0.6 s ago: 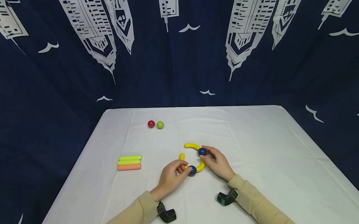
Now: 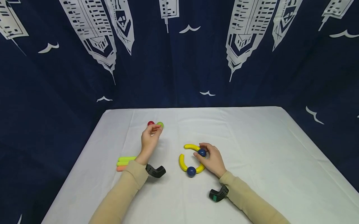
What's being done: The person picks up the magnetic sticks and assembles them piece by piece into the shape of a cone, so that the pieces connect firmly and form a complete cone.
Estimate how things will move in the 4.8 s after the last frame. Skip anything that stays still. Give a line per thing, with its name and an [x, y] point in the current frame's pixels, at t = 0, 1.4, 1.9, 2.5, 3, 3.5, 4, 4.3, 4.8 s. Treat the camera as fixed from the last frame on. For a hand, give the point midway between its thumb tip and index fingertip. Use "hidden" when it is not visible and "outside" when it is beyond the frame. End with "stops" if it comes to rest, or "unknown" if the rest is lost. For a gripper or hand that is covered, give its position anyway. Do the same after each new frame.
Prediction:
red magnetic ball: [151, 124] [149, 125] [165, 130] [179, 147] [182, 148] [183, 149] [182, 150] [183, 149] [179, 150]
left hand: [165, 127] [156, 125] [170, 129] [185, 146] [188, 147] [188, 151] [185, 159] [185, 158] [185, 149]

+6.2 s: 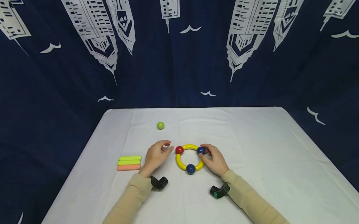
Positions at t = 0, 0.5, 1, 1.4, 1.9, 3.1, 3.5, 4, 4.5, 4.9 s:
red magnetic ball: [179, 150] [179, 150] [179, 150] [179, 150] [179, 150] [179, 150] [179, 150] [179, 150] [181, 146] [184, 142]
lime green magnetic stick: [130, 158] [130, 158] [130, 158] [131, 155] [134, 144] [178, 139] [178, 140] [178, 140] [180, 136] [185, 132]
left hand: [176, 145] [140, 146] [137, 156] [137, 155] [140, 140] [182, 136] [182, 139] [191, 163] [192, 164] [185, 159]

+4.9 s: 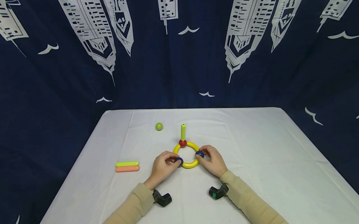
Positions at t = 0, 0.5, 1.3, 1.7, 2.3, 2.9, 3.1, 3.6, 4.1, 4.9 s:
red magnetic ball: [183, 143] [187, 142] [190, 144] stops
lime green magnetic stick: [183, 133] [189, 131] [193, 134] stops
lime green magnetic stick: [127, 164] [127, 164] [127, 164] [127, 164] [127, 164] [128, 163] [129, 162] [130, 160] [130, 153] [164, 138]
left hand: [184, 160] [179, 155] [175, 151] [161, 142] [129, 154] [135, 162] [135, 161] [137, 159] [137, 147] [166, 133]
right hand: [202, 153] [199, 158] [195, 165] [196, 163] [195, 163] stops

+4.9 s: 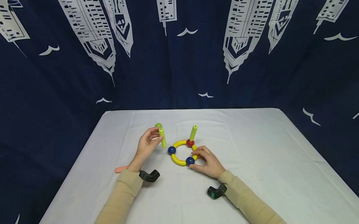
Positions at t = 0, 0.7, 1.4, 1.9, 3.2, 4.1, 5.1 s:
red magnetic ball: [190, 143] [190, 143] [190, 143] [191, 143] [196, 147] [198, 151] [197, 154]
lime green magnetic stick: [193, 133] [193, 133] [193, 133] [194, 133] [200, 139] [201, 145] [200, 147]
lime green magnetic stick: [163, 138] [170, 140] [170, 141] [171, 140] [177, 130] [183, 129] [185, 129]
left hand: [165, 133] [173, 136] [168, 143] [178, 156] [177, 146] [174, 144] [136, 158]
right hand: [194, 160] [194, 160] [197, 155] [199, 150] [201, 150] [201, 151] [200, 153]

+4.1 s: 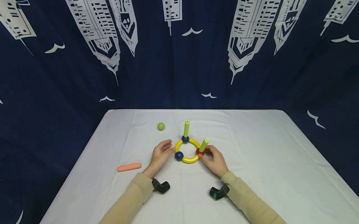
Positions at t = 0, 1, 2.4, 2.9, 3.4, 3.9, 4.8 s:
salmon orange magnetic stick: [130, 167] [130, 167] [139, 159] [162, 154] [176, 144] [178, 145] [177, 148]
left hand: [176, 143] [139, 157] [147, 153] [167, 146] [179, 139] [182, 140] [183, 155]

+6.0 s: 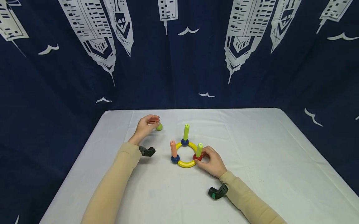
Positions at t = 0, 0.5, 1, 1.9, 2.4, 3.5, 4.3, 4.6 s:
green magnetic ball: [159, 127] [159, 127] [160, 127] [184, 117] [187, 120] [187, 122] [188, 121] [195, 123]
left hand: [164, 121] [164, 120] [166, 126] [189, 116] [193, 118] [175, 134] [179, 152] [179, 149]

